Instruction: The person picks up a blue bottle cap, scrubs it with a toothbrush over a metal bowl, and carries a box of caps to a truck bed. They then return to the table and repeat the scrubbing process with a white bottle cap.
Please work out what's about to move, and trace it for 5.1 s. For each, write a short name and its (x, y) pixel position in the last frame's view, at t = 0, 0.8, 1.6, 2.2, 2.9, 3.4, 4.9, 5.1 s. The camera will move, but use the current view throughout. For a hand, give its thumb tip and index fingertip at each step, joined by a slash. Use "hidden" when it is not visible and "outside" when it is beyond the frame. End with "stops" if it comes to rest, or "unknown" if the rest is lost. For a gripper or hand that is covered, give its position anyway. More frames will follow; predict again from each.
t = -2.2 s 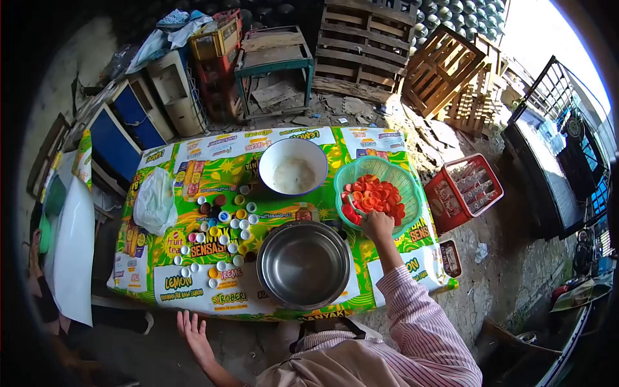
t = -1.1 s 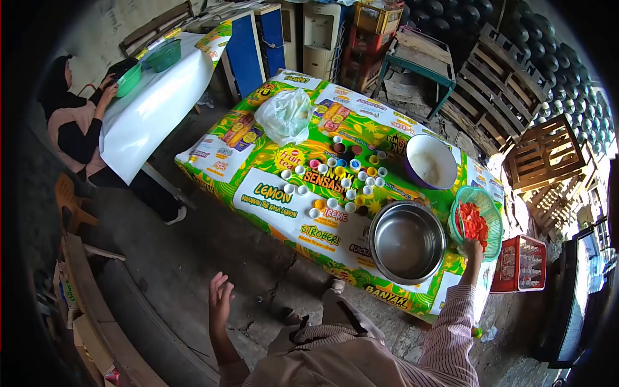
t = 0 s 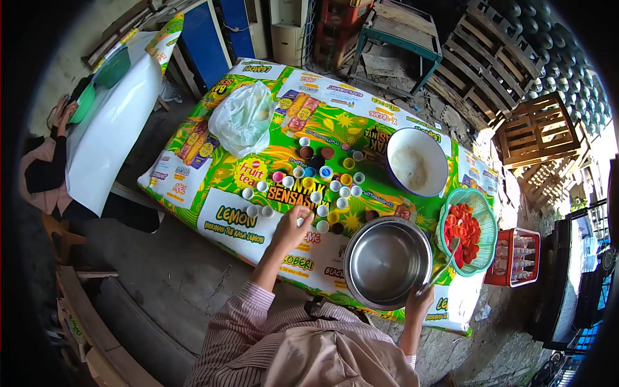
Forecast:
green and white toothbrush: (442, 268) (435, 281) (432, 276) (405, 264) (393, 268) (390, 270) (420, 280) (415, 280)
blue bottle cap: (298, 172) (310, 173) (302, 166) (338, 225) (349, 246) (377, 247) (382, 252) (390, 251)
left hand: (312, 215)/(307, 213) (307, 168)/(306, 165) (292, 161)/(308, 157) (335, 230)/(342, 221) (350, 257)/(344, 215) (376, 258)/(360, 209) (386, 259)/(383, 256) (389, 249)/(390, 253)
right hand: (415, 288)/(423, 285) (401, 297)/(408, 300) (402, 294)/(409, 295) (402, 290)/(408, 285) (398, 296)/(401, 281) (400, 301)/(405, 284) (414, 314)/(425, 301) (405, 313)/(421, 297)

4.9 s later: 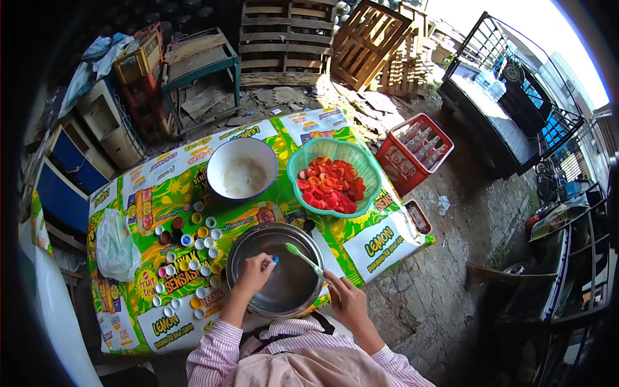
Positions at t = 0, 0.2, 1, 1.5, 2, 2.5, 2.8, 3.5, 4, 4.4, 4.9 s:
green and white toothbrush: (307, 260) (300, 264) (286, 270) (290, 271) (284, 268) (285, 270) (281, 271) (279, 273) (276, 278) (279, 278) (273, 280)
left hand: (276, 265)/(272, 264) (266, 258)/(270, 259) (256, 264)/(262, 263) (256, 263)/(264, 262) (260, 257)/(269, 252) (259, 257)/(269, 249) (258, 258)/(267, 250) (255, 260)/(264, 252) (255, 256)/(264, 248) (254, 259)/(263, 252) (253, 256)/(268, 252)
right hand: (332, 289)/(327, 272) (322, 294)/(319, 273) (304, 302)/(301, 281) (306, 304)/(305, 284) (303, 300)/(300, 279) (306, 300)/(302, 278) (302, 305)/(298, 283) (297, 307)/(294, 285) (294, 313)/(291, 291) stops

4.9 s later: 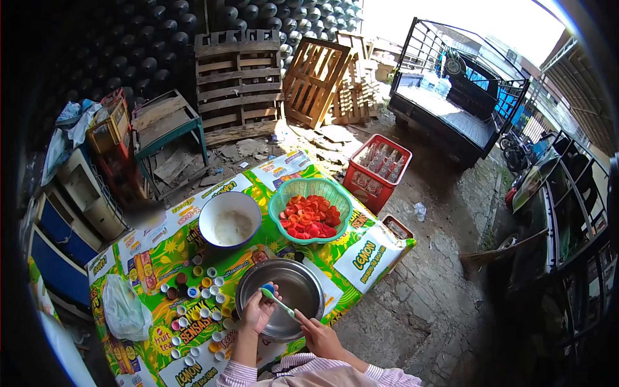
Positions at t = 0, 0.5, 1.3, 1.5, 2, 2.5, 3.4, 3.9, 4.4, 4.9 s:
green and white toothbrush: (280, 304) (304, 293) (272, 309) (251, 300) outside outside hidden hidden hidden hidden
blue bottle cap: (268, 289) (267, 297) (237, 326) (202, 345) outside outside hidden hidden hidden hidden
left hand: (258, 289)/(270, 283) (269, 303)/(268, 287) (233, 329)/(232, 317) (192, 349)/(199, 337) outside unknown
right hand: (305, 327)/(300, 307) (324, 322)/(318, 301) (295, 331)/(289, 315) (273, 325)/(268, 315) outside outside unknown

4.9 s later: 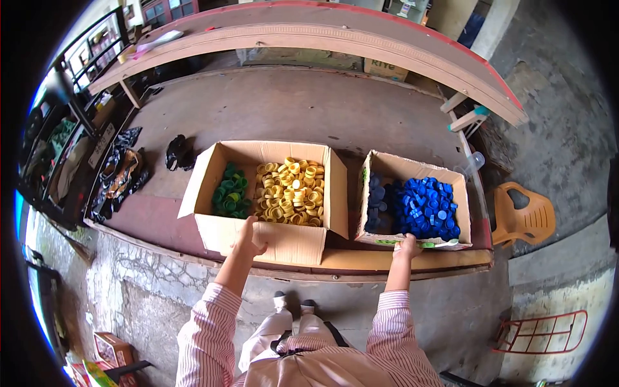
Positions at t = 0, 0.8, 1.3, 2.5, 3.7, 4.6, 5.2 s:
green and white toothbrush: (418, 245) (438, 246) (447, 249) (152, 279) (77, 274) (43, 258) (37, 267)
cardboard box of yellow and green caps: (270, 198) (267, 198) (258, 201) (139, 349) (76, 317) (43, 288) hidden
cardboard box of blue caps: (414, 203) (411, 201) (408, 201) (258, 290) hidden hidden hidden
left hand: (256, 215)/(250, 224) (204, 212)/(205, 221) (198, 234)/(201, 239) outside (83, 342)/(88, 341) (47, 302)/(51, 305) unknown
right hand: (405, 233)/(417, 240) (410, 237)/(420, 242) (417, 242)/(418, 248) (163, 306)/(166, 281) (85, 286)/(85, 282) (47, 264)/(47, 262) (39, 270)/(39, 269)

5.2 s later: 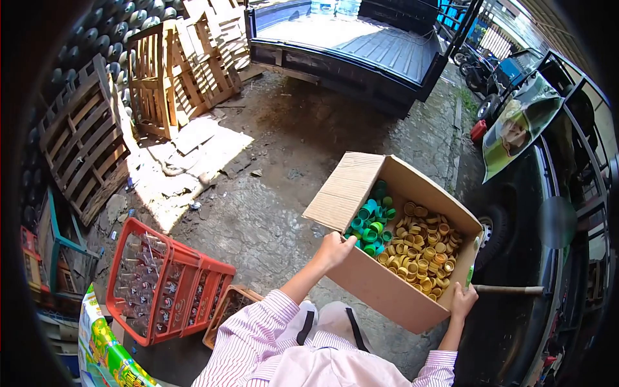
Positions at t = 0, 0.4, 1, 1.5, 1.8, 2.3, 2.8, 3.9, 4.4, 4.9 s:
green and white toothbrush: (472, 265) (449, 175) (361, 64) (337, 25) (337, 23) (328, 28) (308, 25) (249, 155) (270, 281) outside
cardboard box of yellow and green caps: (404, 242) (377, 139) (305, 35) (299, 10) (301, 8) (299, 20) (294, 12) (282, 25) hidden hidden
left hand: (355, 238)/(342, 245) (342, 151)/(333, 161) (285, 65)/(280, 73) (283, 31)/(280, 35) (287, 23)/(285, 26) (253, 74)/(247, 80) (247, 133)/(248, 142) (302, 215)/(304, 210) (337, 323)/(333, 315) (392, 341)/(389, 335)
right hand: (459, 284)/(461, 281) (441, 191)/(443, 190) (359, 74)/(360, 74) (336, 32)/(337, 33) (335, 30)/(337, 32) (323, 33)/(326, 35) (310, 33)/(311, 31) (256, 149)/(258, 147) (266, 269)/(265, 264) (281, 379)/(277, 372)

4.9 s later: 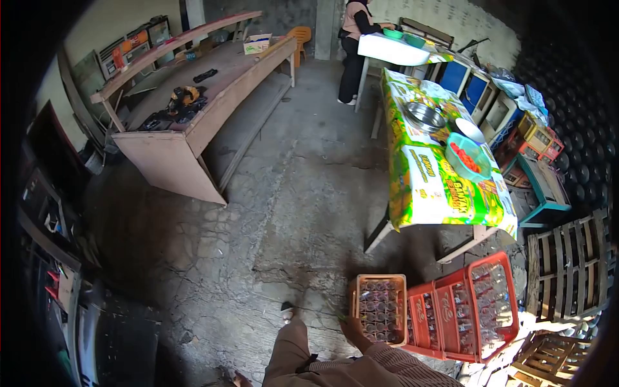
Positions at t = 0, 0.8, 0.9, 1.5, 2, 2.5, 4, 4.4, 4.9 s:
green and white toothbrush: (344, 295) (285, 130) (279, 115) (234, 68) (220, 62) (228, 57) (229, 56) (231, 50) (281, 60)
cardboard box of blue caps: (257, 44) (257, 44) (257, 44) (257, 44) (257, 44) (258, 43) (239, 49) (231, 47) (243, 65)
left hand: (237, 363)/(242, 367) (292, 140)/(287, 133) (287, 122)/(282, 121) (243, 69)/(240, 70) (229, 63)/(228, 64) (236, 58)/(237, 58) (242, 55)/(232, 55) (241, 49)/(231, 49) (272, 59)/(271, 61)
right hand: (338, 320)/(342, 322) (284, 136)/(287, 137) (279, 124)/(281, 120) (264, 68)/(267, 71) (268, 41)/(271, 46) (267, 46)/(269, 48) (252, 49)/(250, 50) (247, 47)/(246, 48) (256, 63)/(251, 65)

